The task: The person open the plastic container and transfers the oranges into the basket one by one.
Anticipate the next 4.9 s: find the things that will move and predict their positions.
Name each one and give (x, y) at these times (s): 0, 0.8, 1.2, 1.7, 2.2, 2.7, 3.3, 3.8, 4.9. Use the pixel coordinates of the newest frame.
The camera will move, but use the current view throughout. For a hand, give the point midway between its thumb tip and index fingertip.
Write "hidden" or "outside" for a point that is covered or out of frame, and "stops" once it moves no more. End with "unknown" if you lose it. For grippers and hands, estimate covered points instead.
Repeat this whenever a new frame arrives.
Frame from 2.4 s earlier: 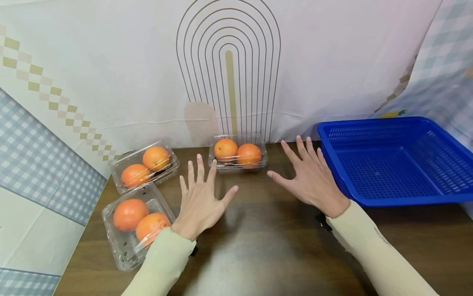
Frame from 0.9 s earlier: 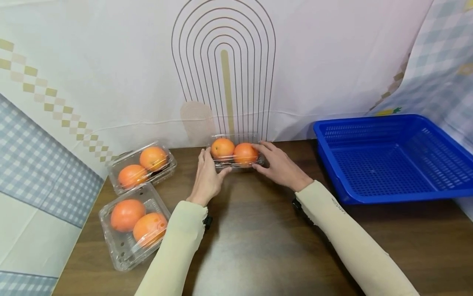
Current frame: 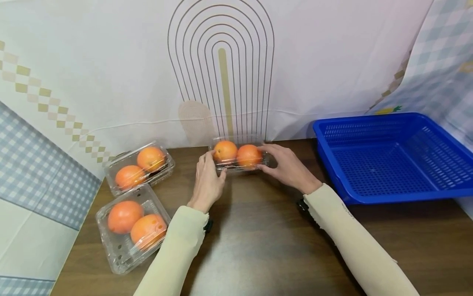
clear plastic clamshell container: (238, 155) (243, 160) (246, 163) (246, 163) (246, 163) (246, 163) (245, 163) (245, 163) (249, 164)
left hand: (222, 159) (228, 165) (230, 169) (233, 169) (231, 169) (231, 176) (228, 170) stops
right hand: (259, 158) (267, 163) (268, 167) (270, 166) (271, 166) (272, 166) (271, 166) (270, 164) (275, 164)

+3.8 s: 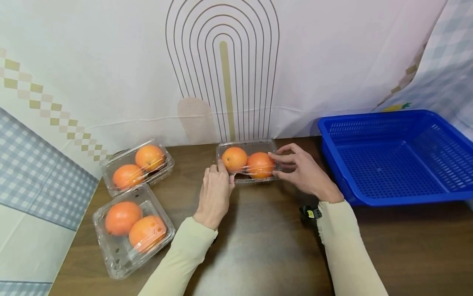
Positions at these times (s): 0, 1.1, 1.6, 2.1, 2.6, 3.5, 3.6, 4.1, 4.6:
clear plastic clamshell container: (248, 163) (252, 163) (252, 164) (252, 164) (252, 164) (253, 162) (253, 161) (254, 158) (254, 155)
left hand: (228, 169) (226, 171) (227, 168) (227, 171) (227, 175) (230, 180) stops
right hand: (274, 164) (279, 164) (279, 163) (279, 160) (282, 150) (285, 141) (285, 141) (284, 141) (278, 151)

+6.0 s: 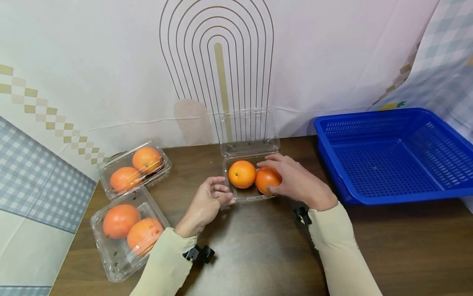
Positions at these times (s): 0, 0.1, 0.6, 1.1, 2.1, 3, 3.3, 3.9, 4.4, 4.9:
reddish orange fruit: (269, 180) (269, 180) (268, 180) (267, 179) (270, 175) (269, 176) (273, 173) (283, 170) (291, 169) (297, 168)
right hand: (266, 176) (265, 177) (263, 180) (262, 178) (264, 178) (265, 181) (268, 180) (275, 177) (280, 174) (286, 173)

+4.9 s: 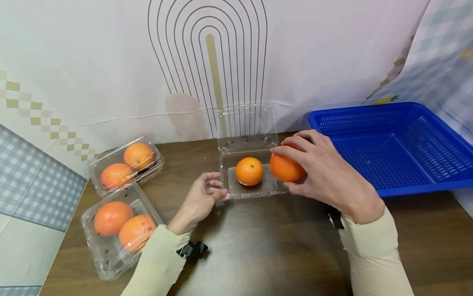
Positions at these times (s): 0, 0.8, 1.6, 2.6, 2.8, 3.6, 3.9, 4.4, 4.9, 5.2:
reddish orange fruit: (288, 164) (309, 158) (324, 156) (335, 157) (337, 157) (345, 158) (348, 159) (352, 159) (355, 161) (357, 162)
right hand: (280, 169) (298, 162) (314, 159) (325, 158) (326, 158) (336, 157) (337, 157) (341, 157) (345, 157) (346, 157)

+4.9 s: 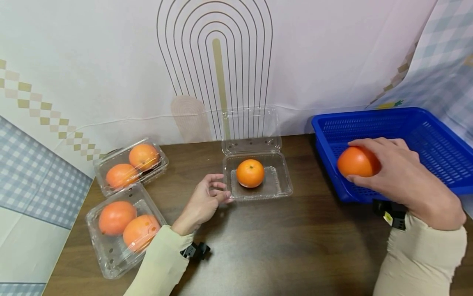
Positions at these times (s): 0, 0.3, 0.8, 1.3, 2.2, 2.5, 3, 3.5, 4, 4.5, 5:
reddish orange fruit: (358, 164) (360, 166) (362, 167) (364, 168) (364, 169) (363, 169) (360, 172) (359, 174) stops
right hand: (348, 160) (349, 161) (351, 162) (353, 163) (354, 164) (351, 165) (351, 167) (352, 170) (351, 171) stops

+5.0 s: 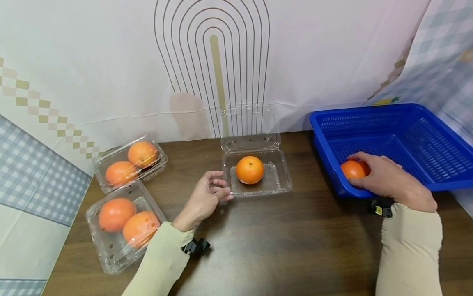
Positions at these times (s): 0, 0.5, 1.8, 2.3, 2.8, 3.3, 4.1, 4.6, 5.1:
right hand: (348, 169) (349, 171) (345, 160) (342, 156) (329, 153) (313, 154) (297, 155) (289, 157) (286, 158)

